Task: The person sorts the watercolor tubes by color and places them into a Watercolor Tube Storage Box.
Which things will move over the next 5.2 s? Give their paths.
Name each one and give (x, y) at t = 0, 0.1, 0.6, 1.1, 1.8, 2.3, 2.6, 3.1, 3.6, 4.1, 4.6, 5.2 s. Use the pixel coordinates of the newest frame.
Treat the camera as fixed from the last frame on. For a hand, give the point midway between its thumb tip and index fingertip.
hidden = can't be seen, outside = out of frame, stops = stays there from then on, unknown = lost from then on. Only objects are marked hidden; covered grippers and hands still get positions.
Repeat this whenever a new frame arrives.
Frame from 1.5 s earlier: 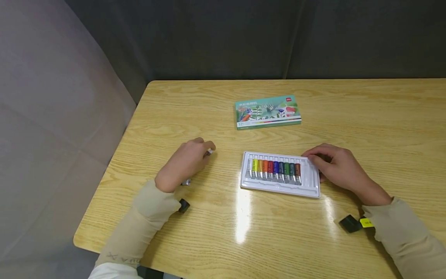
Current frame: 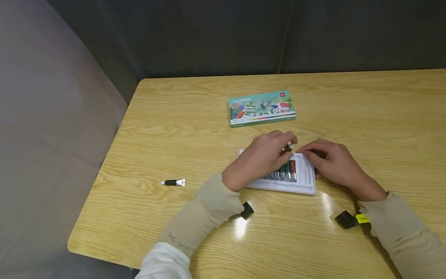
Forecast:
dark brown watercolor tube: (286, 150) (292, 151) (303, 153) (304, 158) hidden hidden hidden hidden hidden hidden hidden (298, 168)
left hand: (298, 149) (304, 150) (315, 153) (315, 157) (310, 157) (311, 159) (307, 163) (305, 164) (307, 169) (305, 168) (305, 168) (290, 164)

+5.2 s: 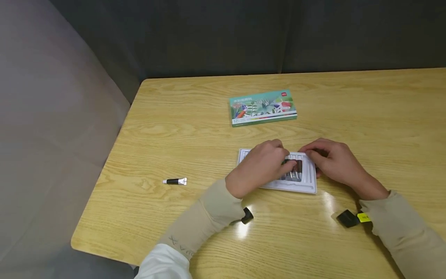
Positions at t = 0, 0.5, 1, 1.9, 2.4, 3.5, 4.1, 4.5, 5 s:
black watercolor tube: (175, 181) (175, 181) (175, 182) (176, 182) (187, 180) (193, 173) (196, 168) (208, 164) (238, 157)
left hand: (291, 163) (261, 157) (223, 159) (184, 180) (196, 180) (206, 171) (210, 165) (221, 160) (247, 155)

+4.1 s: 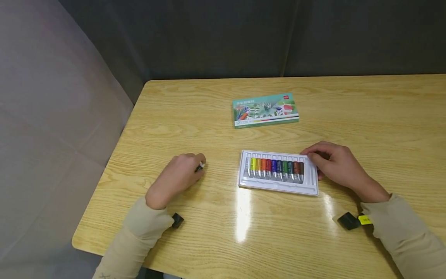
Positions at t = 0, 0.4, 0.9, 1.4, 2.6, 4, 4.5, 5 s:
black watercolor tube: (199, 168) (211, 164) (241, 158) (275, 155) (312, 162) (311, 173) stops
left hand: (212, 165) (223, 161) (250, 156) (287, 152) (320, 158) (313, 163) stops

